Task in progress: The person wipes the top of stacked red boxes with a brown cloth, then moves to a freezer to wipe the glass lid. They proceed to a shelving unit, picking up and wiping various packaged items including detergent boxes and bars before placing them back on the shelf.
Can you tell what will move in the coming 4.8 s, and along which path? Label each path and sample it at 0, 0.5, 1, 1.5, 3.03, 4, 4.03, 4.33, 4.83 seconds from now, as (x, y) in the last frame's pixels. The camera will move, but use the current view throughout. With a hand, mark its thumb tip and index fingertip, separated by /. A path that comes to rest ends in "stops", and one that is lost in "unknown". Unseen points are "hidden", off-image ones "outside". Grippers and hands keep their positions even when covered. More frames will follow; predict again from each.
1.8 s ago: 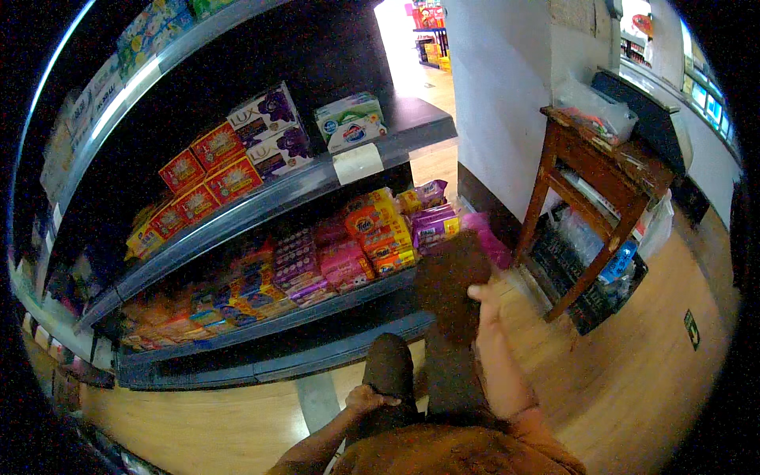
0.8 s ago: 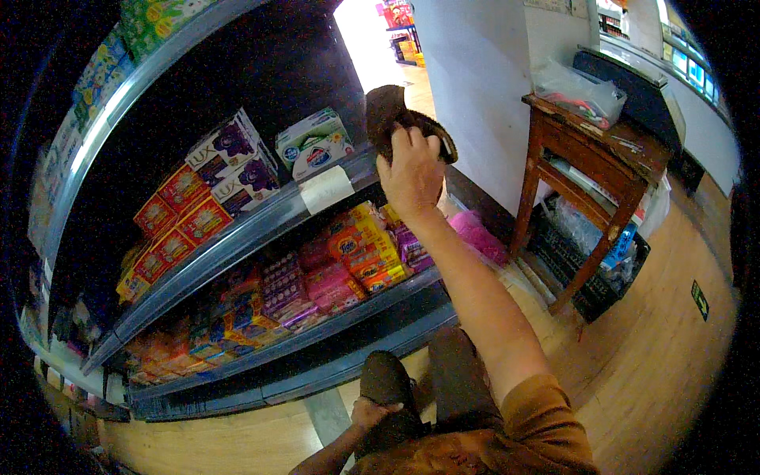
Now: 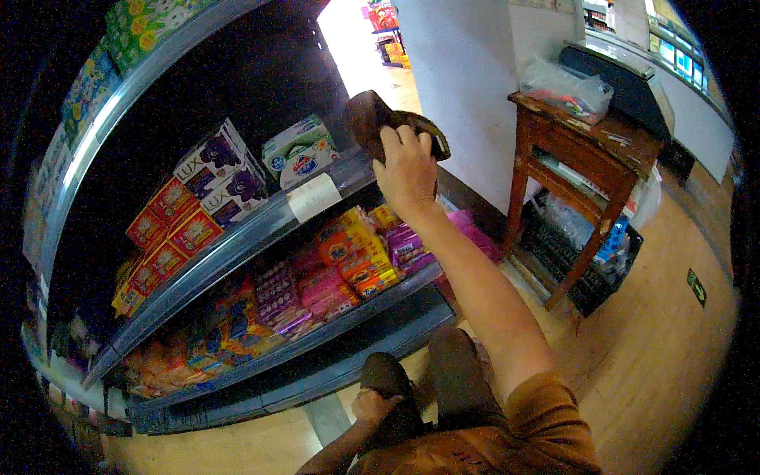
brown cloth: (389, 126) (357, 152) (383, 141) (392, 155) (451, 331) (446, 334) (445, 335) (438, 338) (439, 339)
left hand: (401, 399)/(374, 398) (402, 394)/(369, 386) (403, 392)/(371, 386) (409, 390)/(373, 380) (287, 320)/(273, 315) (284, 320)/(275, 299) (284, 322)/(275, 301) (282, 320)/(274, 304) (287, 317)/(272, 310)
right hand: (379, 162)/(386, 135) (356, 194)/(356, 166) (374, 177)/(382, 157) (385, 170)/(390, 146) (457, 333)/(450, 329) (457, 331)/(450, 327) (456, 331)/(448, 327) (449, 333)/(440, 329) (447, 334)/(440, 330)

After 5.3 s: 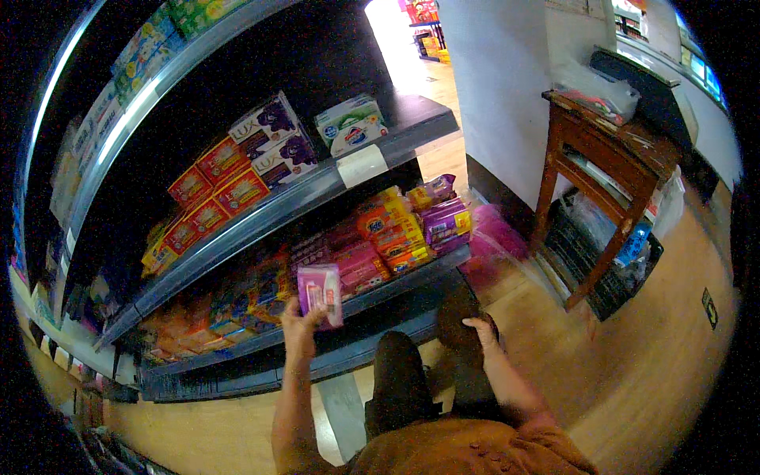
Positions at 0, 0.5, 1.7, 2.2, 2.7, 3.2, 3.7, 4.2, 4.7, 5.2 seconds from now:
brown cloth: (458, 321) (455, 339) (423, 324) (469, 316) (440, 320) (463, 331) (458, 325) (456, 327) (468, 312) (463, 329)
purple and white soap bar pack: (319, 294) (427, 338) (414, 328) (439, 351) (446, 364) (427, 330) (434, 349) (426, 356) (412, 358) (408, 347)
left hand: (325, 308)/(317, 301) (425, 347)/(424, 337) (418, 349)/(411, 331) (418, 360)/(432, 344) (419, 357)/(441, 360) (412, 344)/(416, 332) (421, 354)/(423, 347) (413, 363)/(427, 351) (402, 362)/(410, 350) (400, 352)/(404, 343)
right hand: (465, 321)/(457, 318) (455, 329)/(443, 328) (427, 348)/(431, 327) (474, 316)/(469, 307) (464, 323)/(454, 328) (477, 315)/(461, 316) (469, 319)/(452, 318) (467, 320)/(445, 319) (480, 310)/(463, 307) (479, 322)/(466, 315)

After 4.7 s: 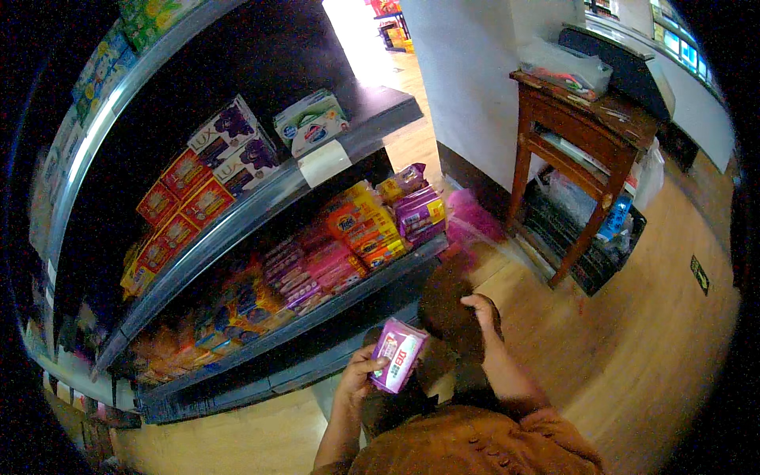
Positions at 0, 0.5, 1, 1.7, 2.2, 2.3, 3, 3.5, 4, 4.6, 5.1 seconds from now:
brown cloth: (450, 303) (447, 320) (427, 332) (461, 312) (458, 311) (458, 312) (459, 312) (459, 313) (463, 311) (445, 314) (437, 317)
purple and white soap bar pack: (397, 355) (389, 344) (333, 322) (288, 283) stops
left hand: (387, 361)/(395, 347) (385, 350)/(388, 340) (342, 331)/(336, 323) (295, 295)/(281, 288) (297, 291)/(285, 280) (295, 294)/(283, 281) (293, 292)/(286, 273) (295, 300)/(285, 278) (244, 267)/(234, 250) (245, 270)/(232, 258) (339, 332)/(326, 308)
right hand: (462, 300)/(444, 298) (462, 311)/(448, 305) (439, 330)/(434, 324) (472, 302)/(463, 294) (471, 305)/(462, 295) (470, 305)/(461, 295) (470, 306)/(462, 295) (470, 305)/(463, 295) (469, 308)/(465, 299) (459, 313)/(452, 307) (441, 315)/(431, 315)

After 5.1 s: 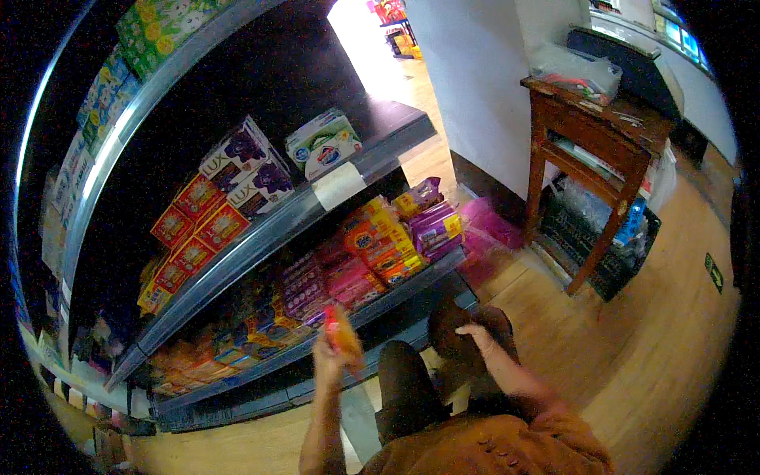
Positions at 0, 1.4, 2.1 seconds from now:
red and blue OMO soap bar pack: (341, 336) (418, 363) (394, 345)
left hand: (353, 355)/(340, 332) (409, 376)/(425, 366) (371, 352)/(400, 345)
right hand: (454, 330)/(445, 330) (450, 333)/(430, 337) (462, 337)/(456, 319)

